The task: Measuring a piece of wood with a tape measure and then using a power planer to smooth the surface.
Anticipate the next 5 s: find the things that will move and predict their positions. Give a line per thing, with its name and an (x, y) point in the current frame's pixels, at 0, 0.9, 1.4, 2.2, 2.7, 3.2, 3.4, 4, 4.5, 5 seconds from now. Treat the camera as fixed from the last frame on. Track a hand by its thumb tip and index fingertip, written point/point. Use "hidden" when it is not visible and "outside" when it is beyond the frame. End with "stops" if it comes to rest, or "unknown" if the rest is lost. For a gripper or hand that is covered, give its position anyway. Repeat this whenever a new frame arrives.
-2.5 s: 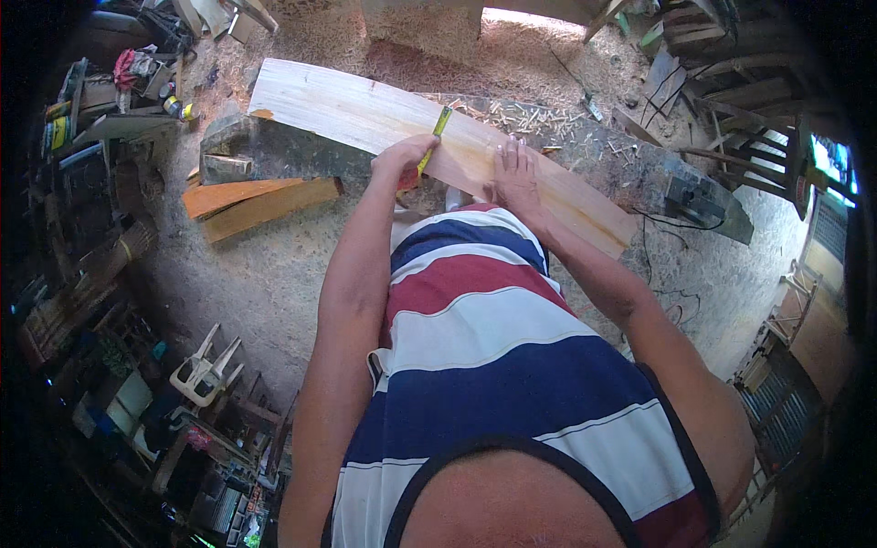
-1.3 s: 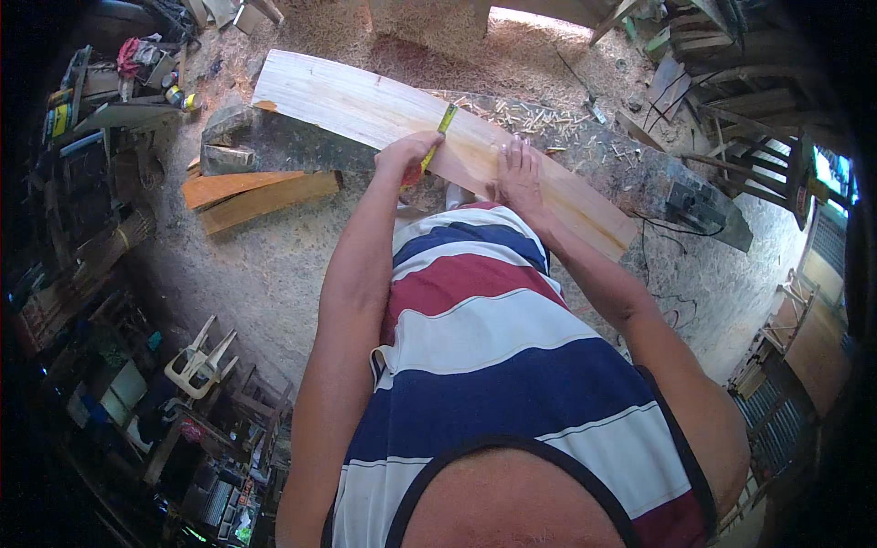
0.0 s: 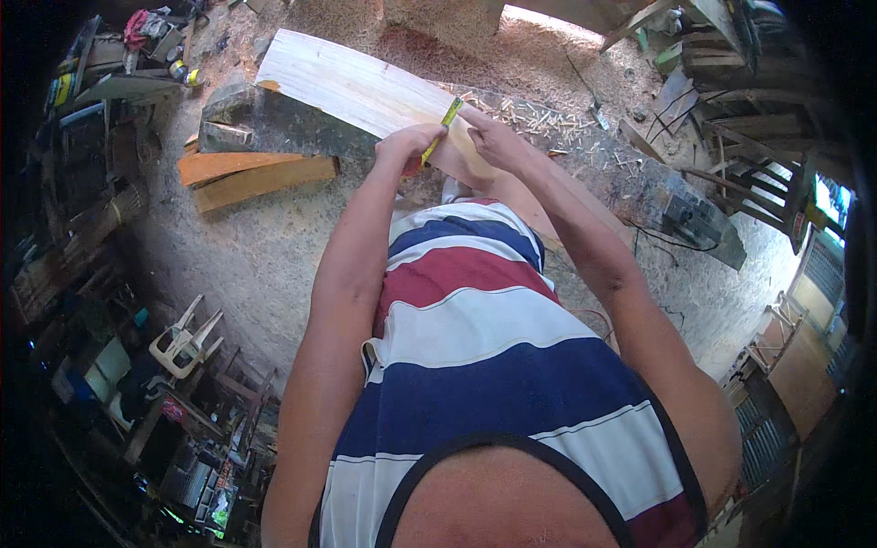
right hand: (470, 129)/(455, 107) (476, 137)/(463, 115) (476, 138)/(463, 116) (491, 148)/(478, 124) (491, 147)/(478, 123) (493, 149)/(481, 123) (504, 152)/(495, 127) (502, 162)/(493, 135) (520, 174)/(522, 144) (517, 188)/(530, 163)

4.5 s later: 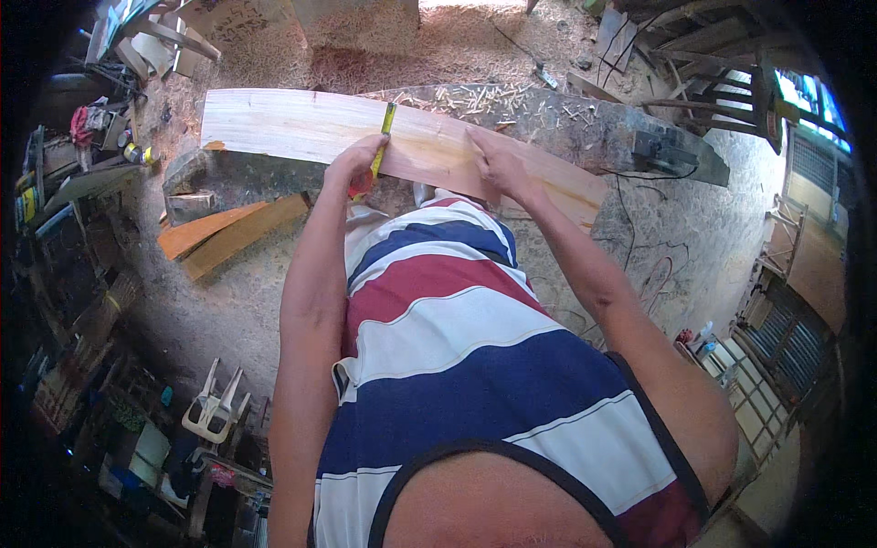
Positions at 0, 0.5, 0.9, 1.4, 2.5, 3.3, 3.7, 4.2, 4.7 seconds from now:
yellow tape measure: (377, 163) (378, 164) (382, 161) (386, 138) (389, 128) (389, 129) (389, 127) (379, 157) (377, 158)
right hand: (476, 157)/(469, 127) (476, 172)/(483, 143) (411, 131)/(413, 127) (423, 137)/(407, 130) (423, 125)/(407, 115) (415, 124)/(401, 116) (413, 124)/(400, 114) (442, 124)/(431, 114) (439, 129)/(431, 117)

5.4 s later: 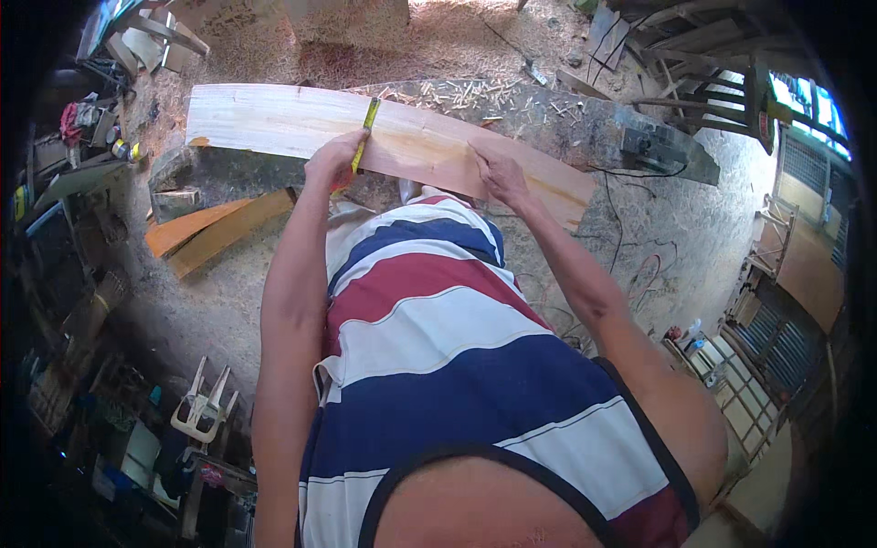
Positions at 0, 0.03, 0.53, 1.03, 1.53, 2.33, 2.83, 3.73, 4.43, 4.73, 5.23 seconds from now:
yellow tape measure: (358, 155) (358, 154) (358, 155) (357, 156) (363, 152) (374, 124) (378, 123) (374, 128) (365, 144) stops
left hand: (364, 132)/(354, 143) (364, 133)/(354, 142) (367, 129)/(356, 154) (367, 131)/(356, 162) (368, 134)/(354, 154) (372, 133)/(356, 150) (374, 132)/(357, 147) (368, 144)/(356, 152) (361, 157)/(347, 180) (360, 162)/(352, 185) (355, 166)/(359, 172)
right hand: (479, 158)/(472, 144) (480, 158)/(473, 143) (518, 161)/(513, 147) (522, 157)/(518, 143) (453, 155)/(451, 142) (382, 123)/(395, 116) stops

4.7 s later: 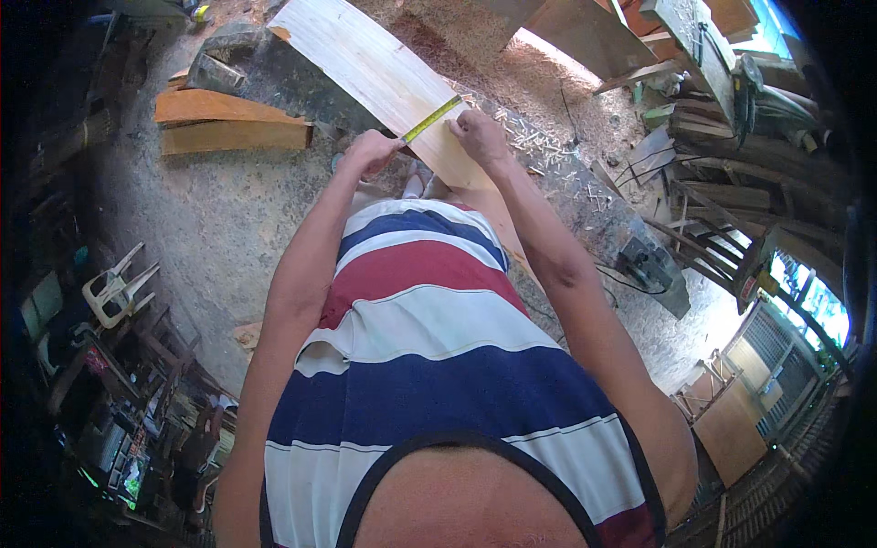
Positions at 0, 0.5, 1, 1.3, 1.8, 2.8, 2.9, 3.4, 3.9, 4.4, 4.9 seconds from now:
yellow tape measure: (415, 132) (414, 132) (418, 136) (418, 134) (419, 134) (437, 150) (423, 160) (374, 188) (427, 126) (430, 125) (441, 119)
left hand: (402, 142)/(383, 158) (398, 143)/(396, 150) (401, 143)/(399, 146) (403, 143)/(399, 147) (404, 143)/(396, 150) (417, 162)/(415, 160) (404, 174)/(402, 172) (357, 201)/(358, 201) (407, 135)/(403, 141) (416, 137)/(404, 143) (431, 126)/(411, 132)
right hand: (449, 124)/(460, 128) (450, 123)/(463, 125) (451, 122)/(465, 124) (451, 123)/(464, 125) (450, 123)/(463, 126) (463, 132)/(460, 140) (443, 147)/(443, 155) (412, 219)/(416, 216) (464, 193)/(463, 189) (460, 106)/(468, 97) (451, 109)/(462, 104)

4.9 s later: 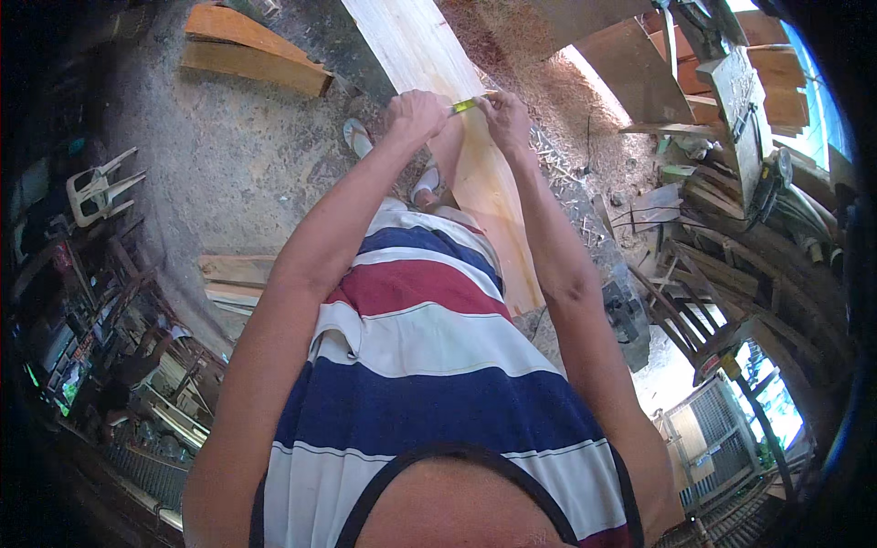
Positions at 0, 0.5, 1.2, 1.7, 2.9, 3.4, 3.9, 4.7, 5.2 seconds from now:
yellow tape measure: (459, 107) (457, 107) (432, 115) (432, 116) (461, 108) stops
right hand: (473, 100)/(485, 98) (489, 105)/(491, 98) (491, 123)/(492, 116) (481, 122)/(488, 101) (488, 126)/(495, 107) (483, 147)/(481, 120) (482, 142)/(476, 118) stops

